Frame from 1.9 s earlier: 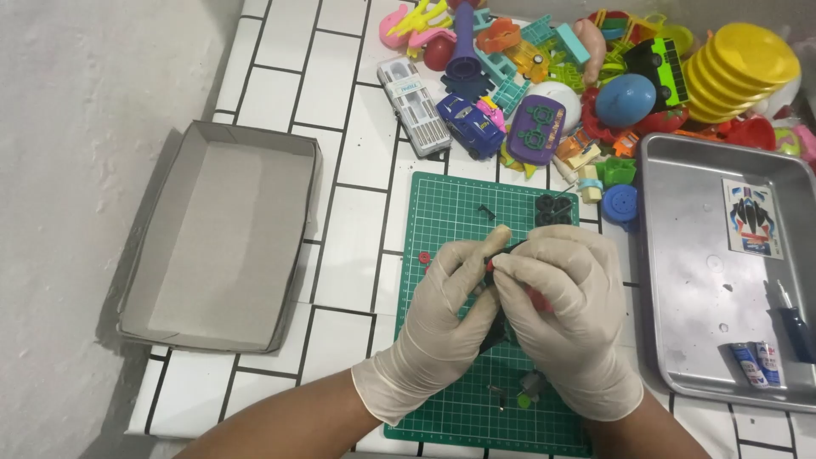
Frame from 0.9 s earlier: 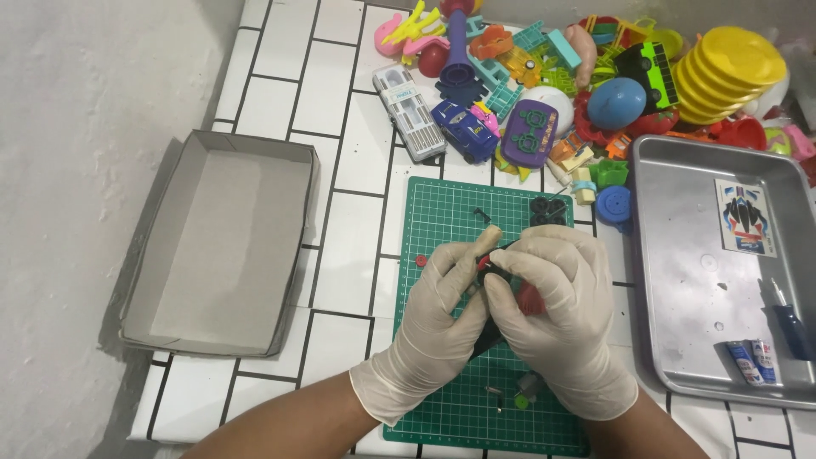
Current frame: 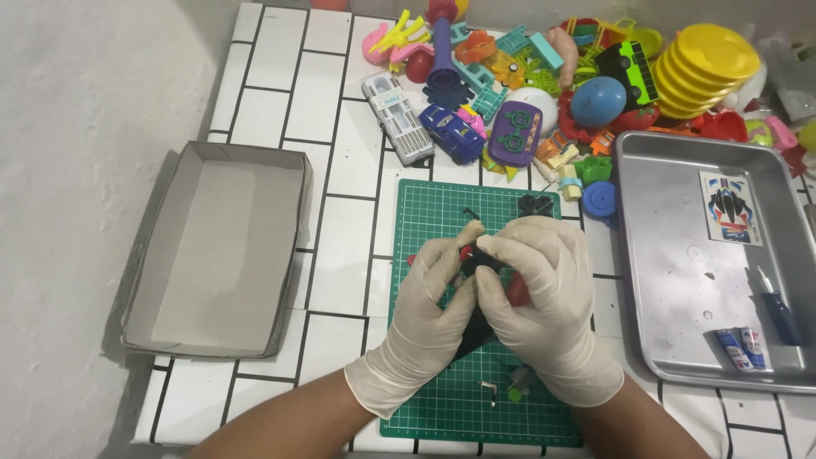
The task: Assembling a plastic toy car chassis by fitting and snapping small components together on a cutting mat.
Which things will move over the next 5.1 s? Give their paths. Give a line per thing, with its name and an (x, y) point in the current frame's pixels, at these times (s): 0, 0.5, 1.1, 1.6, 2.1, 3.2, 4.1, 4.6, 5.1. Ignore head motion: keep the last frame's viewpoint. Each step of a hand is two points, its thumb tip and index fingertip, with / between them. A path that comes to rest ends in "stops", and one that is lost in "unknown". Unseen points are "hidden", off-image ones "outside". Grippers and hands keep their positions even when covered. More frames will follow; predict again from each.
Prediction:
black toy car chassis: (477, 310) (458, 277) (456, 277) (455, 278) (455, 281) (436, 268) (416, 228) (456, 271) (465, 280)
left hand: (477, 273)/(474, 226) (469, 260)/(455, 235) (469, 262)/(458, 245) (467, 259)/(454, 242) (471, 263)/(455, 245) (441, 258)/(445, 243) (398, 224)/(401, 206) (468, 275)/(466, 239) (474, 287)/(471, 249)
right hand: (485, 256)/(489, 241) (594, 224)/(575, 218) (521, 242)/(522, 239) (527, 244)/(527, 236) (601, 214)/(601, 203) (496, 264)/(485, 257) (480, 253)/(480, 251) (574, 217)/(571, 217) (571, 217)/(567, 217)

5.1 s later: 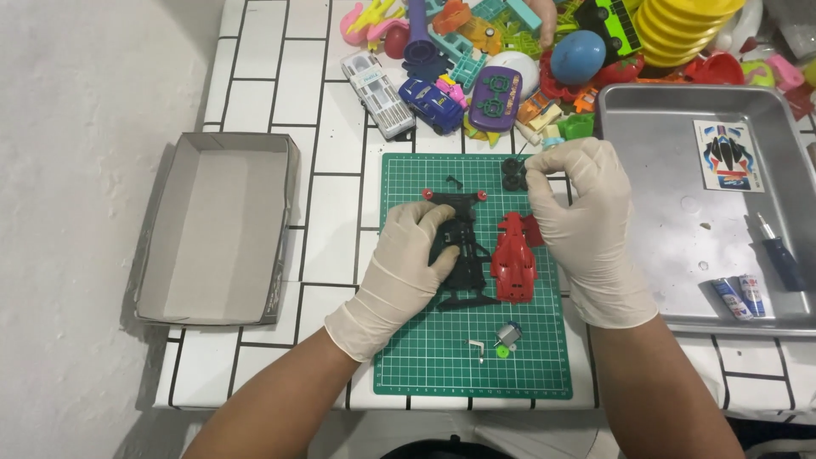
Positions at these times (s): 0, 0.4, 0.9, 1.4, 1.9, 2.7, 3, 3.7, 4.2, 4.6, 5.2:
left hand: (454, 248)/(450, 212) (452, 247)/(453, 212) (451, 248)/(453, 214) (444, 249)/(448, 216) (442, 249)/(446, 215) (379, 185)/(383, 177) (392, 193)/(396, 187) (403, 227)/(400, 221) (406, 230)/(403, 225) (407, 236)/(407, 230) (415, 226)/(409, 225)
right hand: (537, 168)/(529, 167) (527, 176)/(518, 177) (519, 179)/(511, 179) (516, 182)/(508, 182) (508, 187)/(502, 186) (422, 258)/(427, 255) (414, 257)/(418, 255) (455, 216)/(441, 216) (464, 212)/(450, 214) stops

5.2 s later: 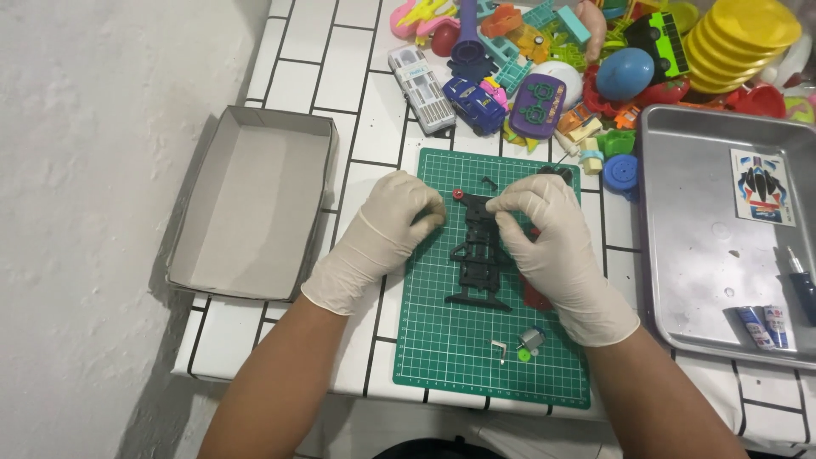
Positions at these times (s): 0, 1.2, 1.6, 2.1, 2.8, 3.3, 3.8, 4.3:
small red roller: hidden (481, 222) (484, 224) (514, 229) (513, 306) stops
left hand: (448, 221)/(442, 219) (487, 220)/(480, 203) (488, 223)/(485, 206) (491, 288)/(501, 235) (481, 294)/(496, 242) stops
right hand: (504, 211)/(489, 210) (475, 223)/(482, 207) (480, 225)/(482, 209) (510, 234)/(512, 218) (515, 313)/(500, 304) (511, 309)/(497, 302) (509, 310)/(498, 304) (504, 313)/(506, 305)

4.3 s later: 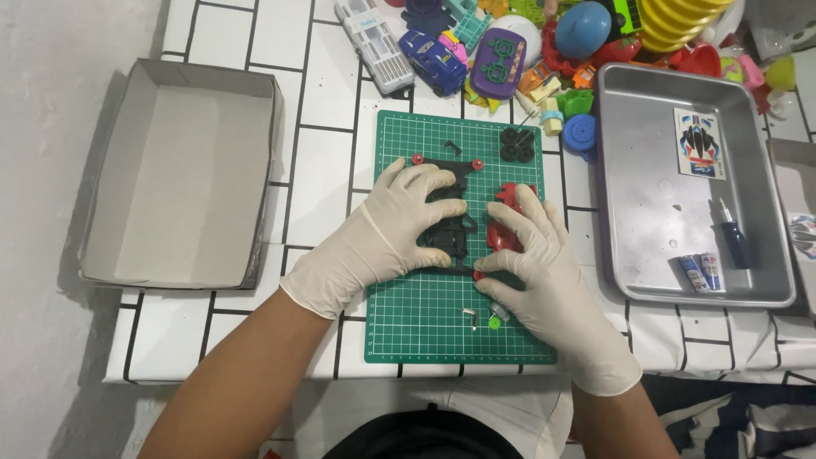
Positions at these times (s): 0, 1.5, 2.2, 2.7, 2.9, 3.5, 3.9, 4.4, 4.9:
black toy car chassis: (446, 219) (469, 206) stops
left hand: (451, 263)/(464, 209) (420, 240)/(405, 232) (415, 233)/(406, 231) (411, 217)/(398, 218) (415, 205)/(402, 208) (420, 204)/(410, 211) (424, 207)/(416, 209) (427, 206)/(418, 210) (435, 200)/(429, 205)
right hand: (476, 281)/(478, 274) (532, 219)/(536, 196) (552, 222)/(558, 200) (556, 214)/(563, 200) (588, 205)/(599, 192) (617, 207)/(629, 186) (619, 197)/(620, 185) (602, 204)/(627, 180) (587, 214)/(610, 191)

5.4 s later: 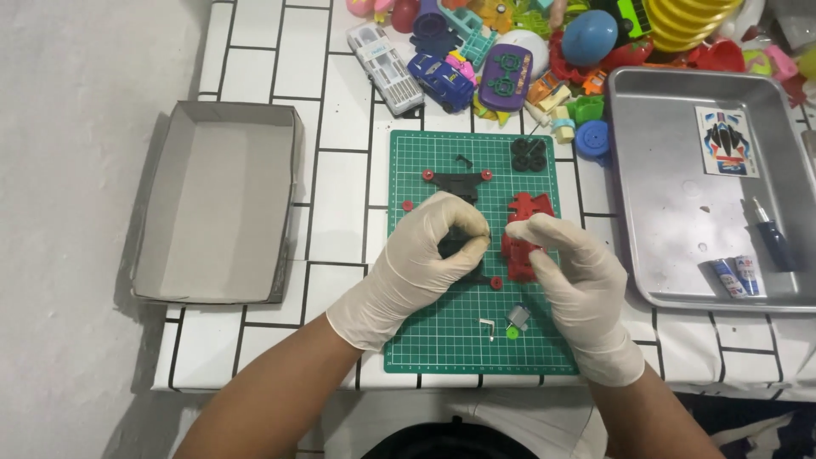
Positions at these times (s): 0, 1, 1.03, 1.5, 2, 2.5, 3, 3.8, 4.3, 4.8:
tiny metal screw: (490, 237) hidden hidden hidden hidden hidden (511, 253) (506, 249) hidden hidden
left hand: (489, 238)/(492, 231) (489, 226)/(502, 231) (488, 229)/(501, 232) (508, 256)/(512, 243) (509, 257)/(513, 245) (515, 258)/(519, 247) (508, 251)/(512, 240) (500, 248)/(502, 241) (505, 245)/(509, 231) (520, 257)/(526, 226)
right hand: (525, 253)/(532, 215) (505, 264)/(502, 225) (505, 264)/(502, 226) (509, 259)/(518, 251) (509, 256)/(517, 257) (506, 257)/(517, 249) (508, 255)/(516, 256) (526, 251)/(541, 253) (513, 264)/(533, 265) (516, 269)/(543, 219)

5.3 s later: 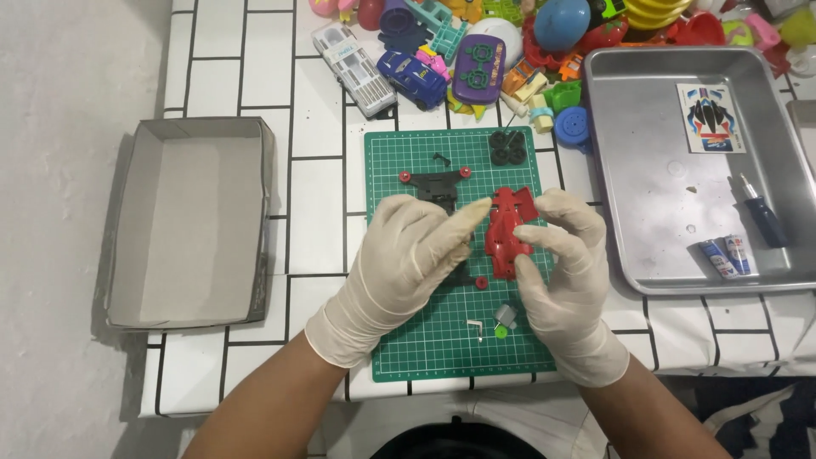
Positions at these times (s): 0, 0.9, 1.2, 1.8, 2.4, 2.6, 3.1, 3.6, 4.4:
black toy car chassis: (437, 204) (437, 204) (437, 204) (437, 204) (437, 204) (437, 204) (437, 204) (437, 204) (430, 228)
tiny metal screw: hidden hidden hidden (496, 254) (497, 273) (496, 249) (491, 258) hidden hidden
left hand: (475, 240)/(484, 201) (507, 298)/(511, 243) (488, 293)/(483, 262) (496, 277)/(506, 261) (503, 275)/(502, 271) (490, 261)/(493, 259) (493, 261)/(496, 257) (491, 258)/(497, 252) (469, 297)/(474, 252)
right hand: (518, 250)/(521, 231) (493, 279)/(500, 285) (524, 261)/(530, 266) (498, 265)/(501, 265) (492, 273)/(502, 267) (500, 267)/(509, 262) (485, 266)/(494, 257) (492, 262)/(501, 254) (487, 285)/(487, 275)

